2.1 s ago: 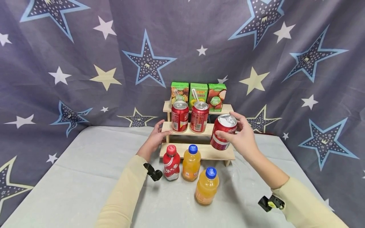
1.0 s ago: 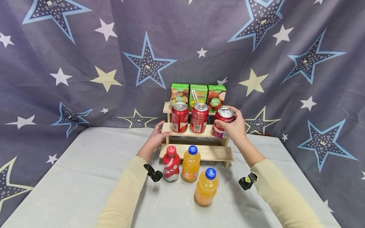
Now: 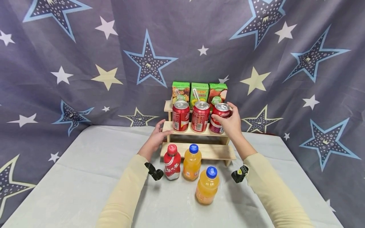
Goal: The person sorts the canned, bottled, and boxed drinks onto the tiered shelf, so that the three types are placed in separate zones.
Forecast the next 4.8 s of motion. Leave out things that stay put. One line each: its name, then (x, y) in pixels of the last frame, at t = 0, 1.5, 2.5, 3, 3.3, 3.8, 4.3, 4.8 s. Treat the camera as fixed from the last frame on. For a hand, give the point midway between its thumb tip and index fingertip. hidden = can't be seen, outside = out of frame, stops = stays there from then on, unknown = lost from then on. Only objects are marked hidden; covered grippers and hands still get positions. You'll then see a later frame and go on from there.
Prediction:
orange soda bottle with blue cap: (208, 186) (208, 186) (208, 186) (208, 186) (208, 186) (212, 182) (216, 167) (217, 155)
right hand: (217, 108) (217, 126) (206, 170) (203, 179) (202, 178) (207, 173) (212, 158) (214, 147)

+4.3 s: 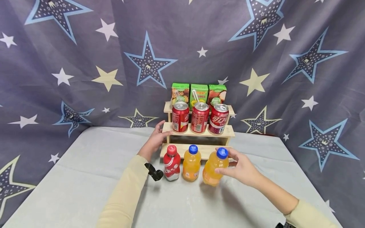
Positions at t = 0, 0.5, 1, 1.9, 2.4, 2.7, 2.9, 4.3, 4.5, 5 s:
orange soda bottle with blue cap: (216, 167) (217, 156) (215, 146) (204, 138) (196, 136) (191, 135) (189, 135) (180, 136) stops
right hand: (211, 159) (213, 148) (211, 138) (199, 129) (191, 127) (187, 127) (184, 127) (175, 127) stops

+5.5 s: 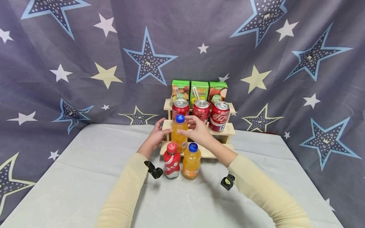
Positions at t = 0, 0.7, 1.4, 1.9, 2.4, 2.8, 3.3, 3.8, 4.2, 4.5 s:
orange soda bottle with blue cap: (192, 161) (192, 161) (192, 161) (192, 161) (192, 161) (191, 161) (193, 162) (196, 158) (199, 152) (200, 149)
right hand: (178, 124) (187, 132) (191, 147) (190, 153) (188, 154) (188, 154) (190, 154) (192, 150) (195, 145) (197, 142)

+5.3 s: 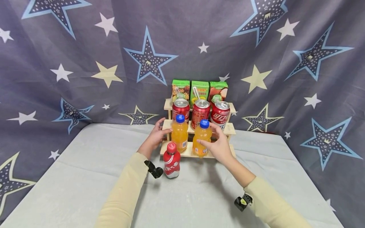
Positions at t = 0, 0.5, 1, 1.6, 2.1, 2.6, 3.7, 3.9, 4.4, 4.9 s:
right hand: (199, 131) (199, 129) (199, 128) (198, 127) (200, 129) (203, 134) (182, 151) (177, 152) (170, 155) (165, 155)

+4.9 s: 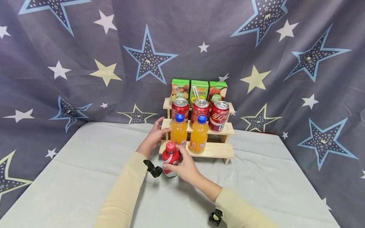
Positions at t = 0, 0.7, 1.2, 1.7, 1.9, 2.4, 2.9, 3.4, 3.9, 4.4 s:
red cola bottle: (171, 160) (174, 162) (184, 159) (192, 158) (196, 156) (207, 152) (221, 145) (226, 141) (226, 137) (223, 136)
right hand: (164, 155) (168, 157) (178, 154) (186, 152) (190, 152) (202, 147) (215, 140) (221, 135) (222, 131) (220, 131)

